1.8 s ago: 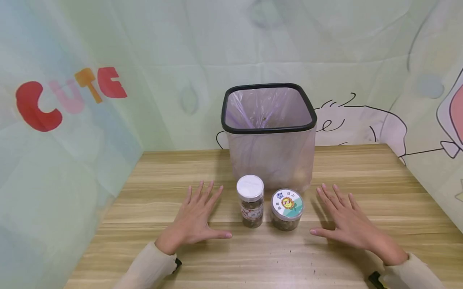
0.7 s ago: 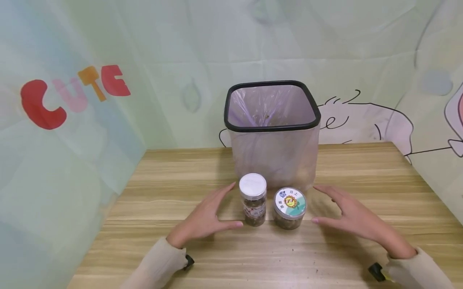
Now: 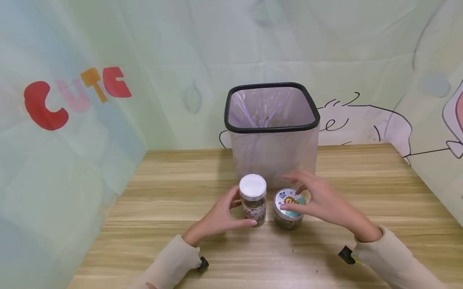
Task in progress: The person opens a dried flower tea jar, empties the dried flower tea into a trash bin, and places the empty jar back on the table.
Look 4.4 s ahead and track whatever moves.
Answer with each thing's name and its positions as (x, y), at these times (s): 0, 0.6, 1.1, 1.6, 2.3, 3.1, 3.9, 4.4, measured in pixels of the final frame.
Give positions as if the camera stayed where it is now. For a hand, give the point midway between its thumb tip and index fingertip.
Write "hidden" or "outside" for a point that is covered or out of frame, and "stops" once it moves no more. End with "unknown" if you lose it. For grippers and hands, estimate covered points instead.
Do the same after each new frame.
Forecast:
white round jar lid: (252, 185) (252, 185) (253, 186) (255, 185) (259, 185) (262, 182) (263, 183) (263, 187)
right hand: (274, 191) (250, 188) (244, 189) (243, 188) (249, 187) (247, 182) (244, 183) (246, 187)

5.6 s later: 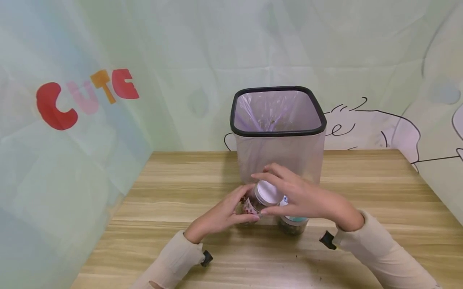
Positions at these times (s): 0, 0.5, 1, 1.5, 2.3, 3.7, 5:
white round jar lid: (268, 193) (270, 194) (269, 193) (271, 197) (273, 195) (276, 196) (321, 193)
right hand: (249, 195) (254, 197) (251, 195) (256, 199) (265, 204) (260, 200) (301, 195)

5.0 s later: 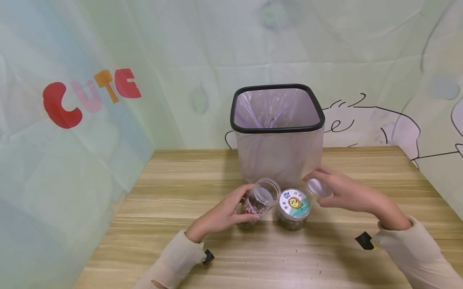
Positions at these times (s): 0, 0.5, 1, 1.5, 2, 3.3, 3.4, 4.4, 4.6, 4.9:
tall clear plastic tea jar: (258, 202) (257, 203) (257, 204) (254, 202) (251, 201) (245, 191) (245, 191) (233, 182) (230, 176) (224, 168)
white round jar lid: (319, 188) (325, 202) (327, 213) (329, 215) stops
right hand: (300, 191) (308, 205) (311, 217) (313, 220) (309, 214) (303, 115) (301, 114) (299, 120) stops

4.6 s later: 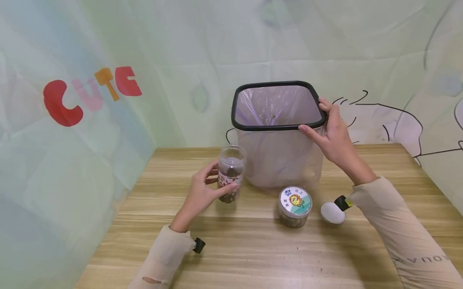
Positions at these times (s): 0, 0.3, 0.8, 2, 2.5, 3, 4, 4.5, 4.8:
tall clear plastic tea jar: (231, 174) (225, 165) (217, 152) (216, 113) (223, 104) (231, 99) (235, 93) stops
left hand: (224, 173) (218, 165) (210, 150) (210, 115) (216, 106) (224, 102) (233, 96) (234, 93) (236, 93)

